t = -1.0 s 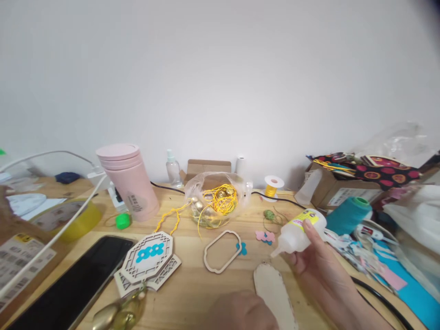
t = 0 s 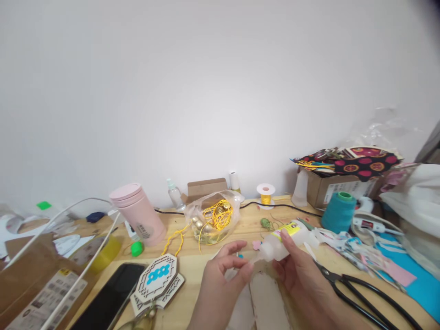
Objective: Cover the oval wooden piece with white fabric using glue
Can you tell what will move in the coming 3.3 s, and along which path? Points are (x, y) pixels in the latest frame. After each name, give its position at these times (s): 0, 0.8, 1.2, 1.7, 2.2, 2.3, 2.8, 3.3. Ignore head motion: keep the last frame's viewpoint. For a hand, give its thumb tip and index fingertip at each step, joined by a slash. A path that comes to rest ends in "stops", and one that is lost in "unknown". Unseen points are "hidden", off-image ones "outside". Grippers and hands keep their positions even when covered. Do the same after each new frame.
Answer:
black smartphone: (112, 297) (118, 295) (116, 298) outside hidden hidden hidden hidden
left hand: (252, 262)/(255, 271) (130, 290)/(119, 270) (118, 301)/(104, 271) (156, 282)/(148, 258) outside (294, 324)/(284, 320) (257, 293)/(272, 298) (272, 302)/(278, 300)
right hand: (275, 230)/(274, 231) (275, 236)/(271, 234) (277, 234)/(274, 234) (274, 238)/(271, 236) (278, 233)/(280, 231) (276, 234)/(277, 234) (282, 229)/(282, 228) (280, 229)/(282, 226)

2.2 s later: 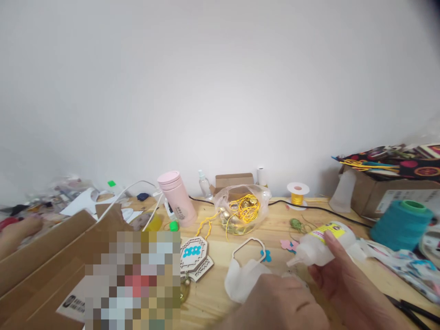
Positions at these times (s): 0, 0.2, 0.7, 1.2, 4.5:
left hand: outside (335, 327)/(318, 320) (287, 287)/(305, 296) (306, 299)/(311, 299) unknown
right hand: (315, 232)/(316, 231) (313, 233)/(313, 233) (320, 229)/(319, 229) (318, 229)/(320, 226) (293, 250)/(298, 247)

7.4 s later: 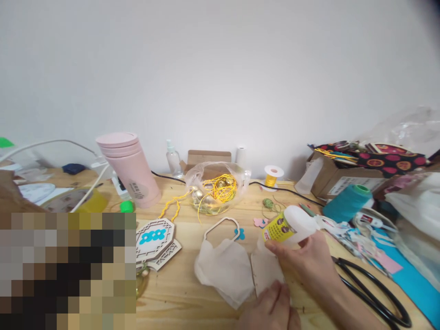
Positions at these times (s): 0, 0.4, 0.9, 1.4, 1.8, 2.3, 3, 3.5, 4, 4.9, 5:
glue bottle with yellow label: (286, 228) (289, 226) (286, 229) (283, 242) (311, 213) (299, 223) (300, 219) (307, 224) (308, 232) (316, 224) (314, 227)
solid oval wooden piece: (267, 274) (269, 264) (270, 265) (265, 269) (275, 267) (280, 267) (277, 269) (276, 270) (276, 271) (276, 274) (277, 275)
left hand: (288, 309)/(287, 292) (288, 302)/(288, 287) (288, 305)/(289, 294) (288, 304)/(289, 292) (290, 297)/(284, 283) (301, 296)/(279, 273) (292, 291)/(278, 272) (282, 299)/(275, 269) (277, 298)/(277, 273) (264, 260)/(273, 265) (266, 257)/(272, 261)
right hand: (266, 238)/(269, 230) (269, 234)/(271, 228) (267, 241)/(269, 230) (267, 255)/(269, 244) (290, 225)/(294, 219) (277, 232)/(280, 225) (281, 227)/(287, 226) (287, 231)/(292, 226) (290, 241)/(293, 234) (299, 233)/(296, 226) (296, 238)/(295, 230)

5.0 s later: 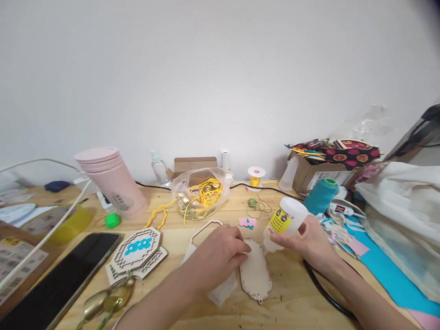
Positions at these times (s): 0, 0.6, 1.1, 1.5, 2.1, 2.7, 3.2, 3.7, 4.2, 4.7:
glue bottle with yellow label: (285, 222) (284, 230) (283, 236) (283, 245) (284, 244) (287, 234) (272, 238) stops
left hand: (245, 255)/(252, 258) (245, 251)/(254, 254) (246, 252)/(252, 257) (244, 256)/(253, 254) (248, 310)/(253, 255) (261, 309)/(256, 243) (259, 300)/(252, 253) stops
right hand: (269, 234)/(270, 227) (270, 250)/(270, 240) (272, 261)/(269, 245) (276, 273)/(267, 248) (277, 273)/(269, 244) (274, 258)/(271, 237) (258, 262)/(257, 247) stops

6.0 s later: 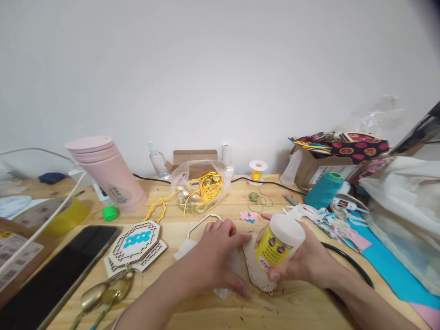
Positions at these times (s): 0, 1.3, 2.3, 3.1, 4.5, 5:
glue bottle with yellow label: (278, 245) (312, 250) (302, 258) (305, 259) (290, 258) (297, 256)
left hand: (256, 299)/(255, 247) (250, 256)/(253, 240) stops
right hand: (269, 279)/(262, 252) (291, 265)/(296, 247) (291, 283)/(290, 224) (286, 282)/(288, 228) (272, 289)/(274, 246) (283, 287)/(279, 252)

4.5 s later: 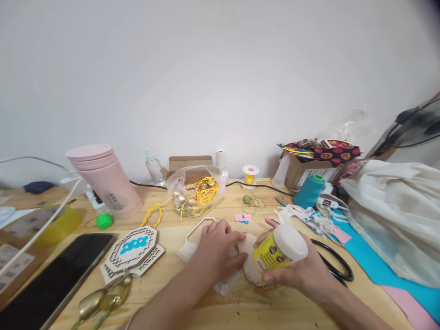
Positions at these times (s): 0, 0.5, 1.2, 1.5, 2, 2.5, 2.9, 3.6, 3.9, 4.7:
glue bottle with yellow label: (278, 250) (284, 248) (289, 249) (290, 246) (294, 238) (292, 218) (286, 189) (272, 188) stops
solid oval wooden piece: (253, 260) (254, 259) (256, 260) (257, 260) (257, 259) (258, 258) (257, 252) stops
white fabric piece: (188, 252) (188, 252) (188, 252) (188, 252) (188, 252) (188, 252) (188, 252) (213, 262) (214, 266) (202, 262)
left hand: (245, 255)/(246, 242) (243, 255)/(245, 241) (243, 255)/(246, 240) (244, 254)/(246, 240) (246, 254)/(246, 240) (245, 253)/(247, 238) (242, 237)/(246, 236) (197, 196)/(193, 219) (195, 246)/(200, 237) (191, 287)/(199, 277)
right hand: (264, 280)/(265, 242) (273, 276)/(270, 246) (272, 278)/(268, 253) (276, 268)/(273, 249) (280, 248)/(280, 233) (274, 224)/(276, 216) (270, 193)/(269, 192) (262, 208)/(258, 212) (252, 229)/(246, 226) (214, 284)/(212, 282)

